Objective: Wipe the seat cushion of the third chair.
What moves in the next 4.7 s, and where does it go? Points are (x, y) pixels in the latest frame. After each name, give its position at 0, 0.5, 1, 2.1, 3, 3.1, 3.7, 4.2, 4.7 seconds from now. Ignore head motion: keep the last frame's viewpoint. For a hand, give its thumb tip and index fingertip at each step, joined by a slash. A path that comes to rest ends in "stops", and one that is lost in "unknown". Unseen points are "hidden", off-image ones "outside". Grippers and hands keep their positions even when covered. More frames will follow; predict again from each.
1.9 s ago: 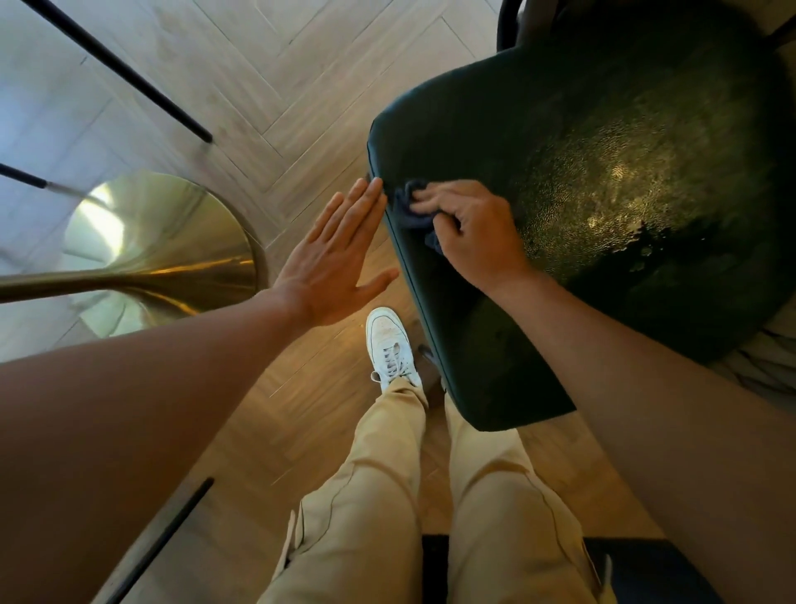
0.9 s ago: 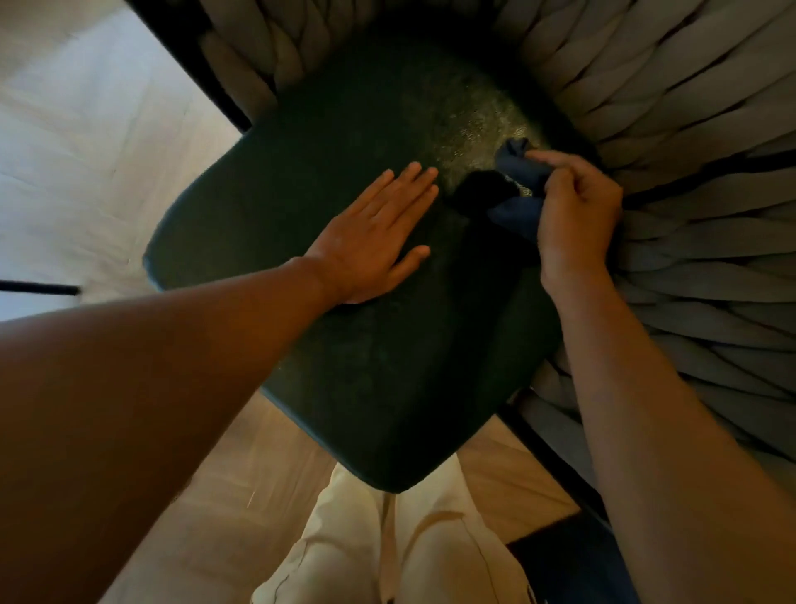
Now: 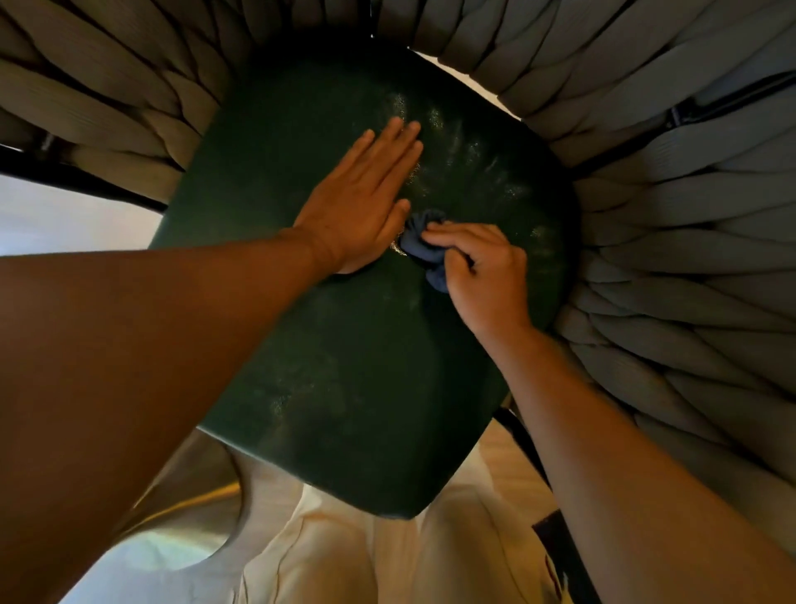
dark blue cleaning cloth: (424, 243) (448, 205) (375, 281) (461, 243) (491, 290) (471, 315) (388, 314) (339, 231) (313, 410)
left hand: (407, 197)/(412, 137) (355, 283)/(354, 222) (344, 288)/(354, 224) (441, 232)/(470, 175) (469, 266)/(497, 213) (470, 267)/(496, 214) (309, 343)/(291, 283) (301, 346)/(274, 293) (280, 355)/(265, 299)
right hand: (456, 249)/(430, 233) (481, 206)/(462, 179) (407, 282)/(383, 270) (486, 255)/(468, 235) (519, 311)/(513, 282) (499, 335)/(488, 310) (421, 296)/(392, 287) (358, 254)/(348, 220) (338, 395)/(328, 405)

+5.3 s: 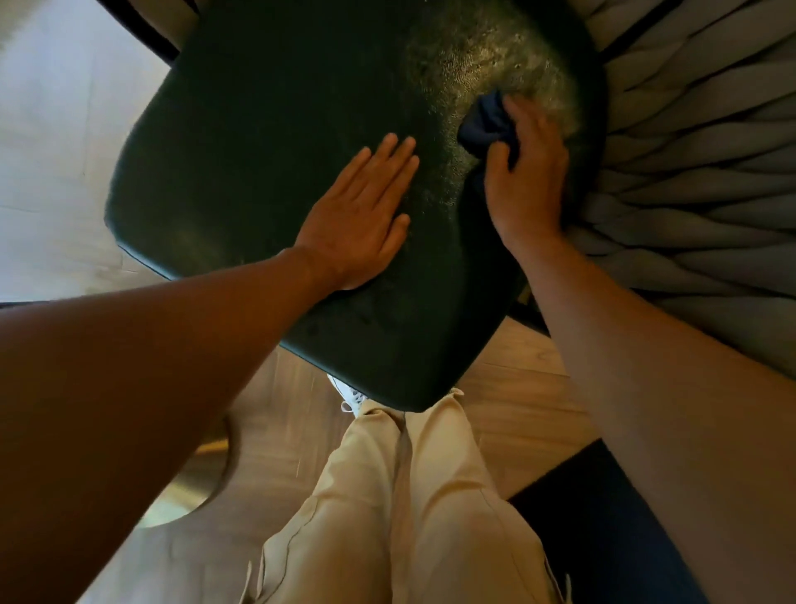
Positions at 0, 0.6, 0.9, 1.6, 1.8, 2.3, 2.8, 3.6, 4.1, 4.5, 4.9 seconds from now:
dark blue cleaning cloth: (486, 126) (421, 314) (389, 268) (306, 272) (345, 334) (297, 290) (331, 355) (507, 450) (517, 440) (654, 585) outside
left hand: (407, 213)/(410, 152) (403, 224)/(406, 161) (330, 277)/(293, 217) (311, 304)/(266, 261) (310, 321)/(268, 274) (322, 377)/(267, 340) (343, 395)/(287, 363) (417, 424)/(381, 369) (414, 458)/(388, 392) (469, 591)/(441, 506) (667, 494)/(593, 433)
right hand: (499, 145)/(503, 110) (448, 312)/(428, 295) (416, 262)/(393, 231) (335, 258)/(321, 278) (368, 319)/(359, 338) (327, 276)/(293, 270) (349, 336)/(327, 340) (513, 429)/(483, 436) (544, 417)/(501, 420) (694, 544)/(594, 537) outside

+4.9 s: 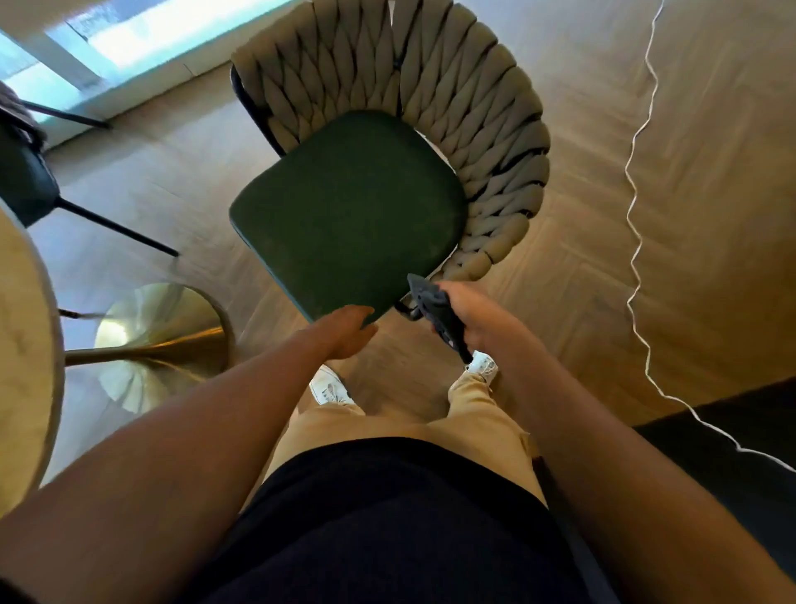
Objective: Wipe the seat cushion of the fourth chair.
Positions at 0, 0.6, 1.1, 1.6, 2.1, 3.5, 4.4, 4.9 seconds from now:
dark blue cleaning cloth: (438, 314) (558, 228) (522, 135) (490, 91) (518, 64) outside outside outside
left hand: (373, 326)/(369, 315) (507, 247)/(509, 255) (483, 193)/(474, 196) (478, 123)/(470, 134) (525, 107)/(505, 124) outside outside outside
right hand: (433, 290)/(425, 301) (549, 202)/(551, 208) (502, 112)/(497, 124) (484, 71)/(480, 87) (513, 63)/(509, 75) outside outside outside

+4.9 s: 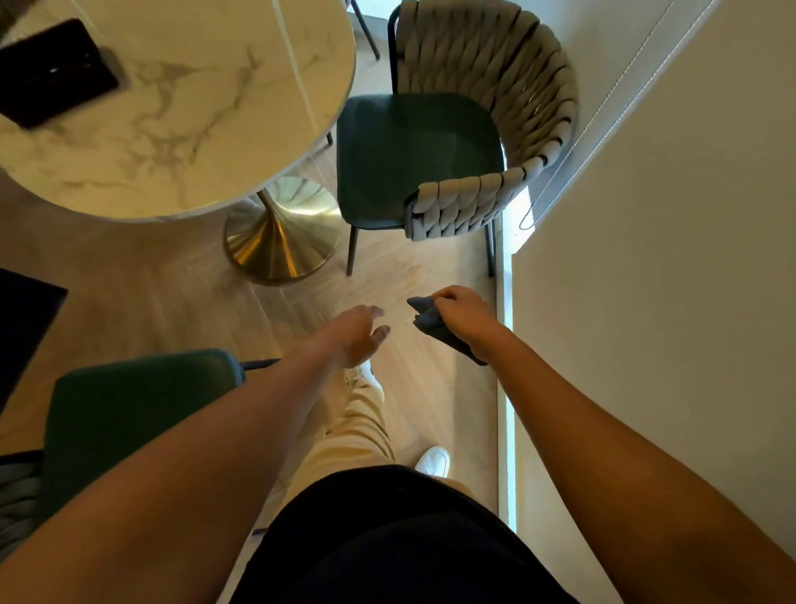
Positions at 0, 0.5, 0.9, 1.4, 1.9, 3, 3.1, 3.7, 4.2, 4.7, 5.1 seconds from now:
dark blue cleaning cloth: (434, 323) (407, 196) (406, 142) (413, 129) (367, 92) (364, 106) (357, 108) (373, 147) (356, 133) (364, 167) (371, 173)
left hand: (387, 326)/(381, 309) (371, 200)/(368, 195) (381, 155)/(376, 151) (398, 138)/(386, 135) (371, 128)/(353, 119) (367, 158)/(349, 144) (367, 158)/(349, 145) (364, 161)/(350, 147) (365, 180)/(349, 166) (362, 185)/(349, 167) (364, 198)/(346, 183)
right hand: (430, 321)/(429, 309) (411, 175)/(406, 179) (413, 127)/(406, 130) (408, 119)/(403, 120) (376, 103)/(368, 83) (369, 98)/(357, 98) (364, 108)/(353, 97) (374, 139)/(371, 147) (366, 133)/(353, 125) (369, 158)/(360, 162) (372, 158)/(364, 166)

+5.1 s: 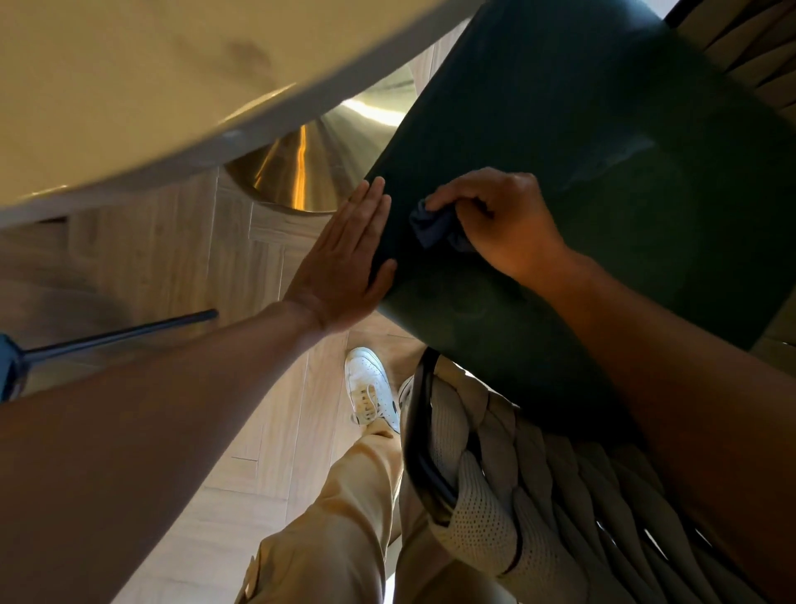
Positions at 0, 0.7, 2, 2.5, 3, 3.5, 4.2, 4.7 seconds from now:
dark blue cleaning cloth: (437, 225) (402, 280) (648, 57) (600, 159) (756, 102) (696, 125) (782, 186) (746, 176)
left hand: (389, 255)/(379, 194) (373, 297)/(366, 232) (584, 115)/(586, 52) (575, 121)/(592, 53) (650, 141)/(685, 79) (649, 140)/(679, 81) (686, 155)/(731, 100) (709, 171)/(742, 121)
right hand: (466, 193)/(433, 199) (420, 266)/(398, 265) (660, 86)/(649, 56) (639, 144)/(606, 154) (794, 105)/(780, 71) (727, 146)/(708, 115) outside/(795, 161) (776, 203)/(761, 174)

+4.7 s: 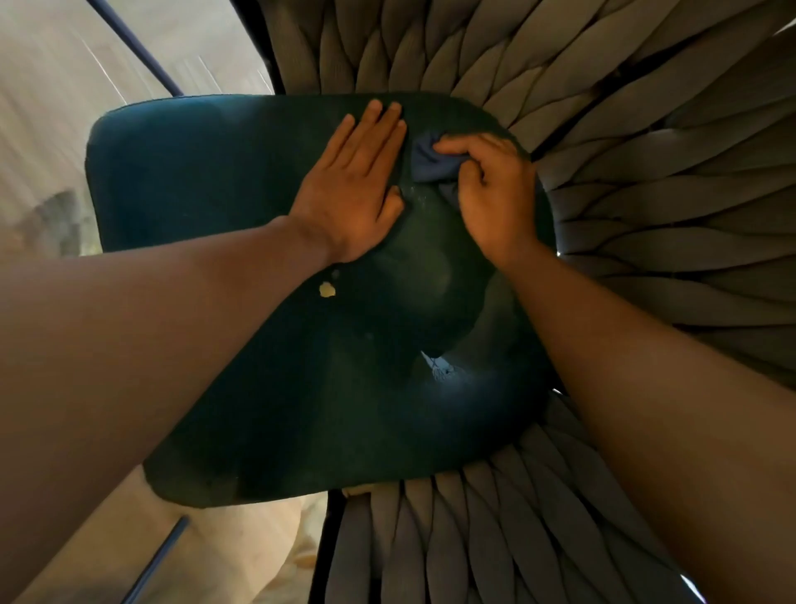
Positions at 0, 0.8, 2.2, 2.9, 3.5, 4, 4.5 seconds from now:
dark blue cleaning cloth: (435, 161) (511, 190) (420, 306) (377, 166) (363, 336) (281, 197) (317, 338)
left hand: (399, 188)/(393, 122) (469, 227)/(477, 167) (395, 267)/(392, 209) (313, 271)/(290, 211) (288, 302)/(261, 240) (268, 312)/(225, 257) (260, 340)/(229, 279)
right hand: (473, 168)/(445, 150) (538, 226)/(529, 183) (454, 300)/(421, 296) (402, 206)/(395, 149) (390, 305)/(353, 315) (319, 212)/(290, 174) (332, 321)/(307, 325)

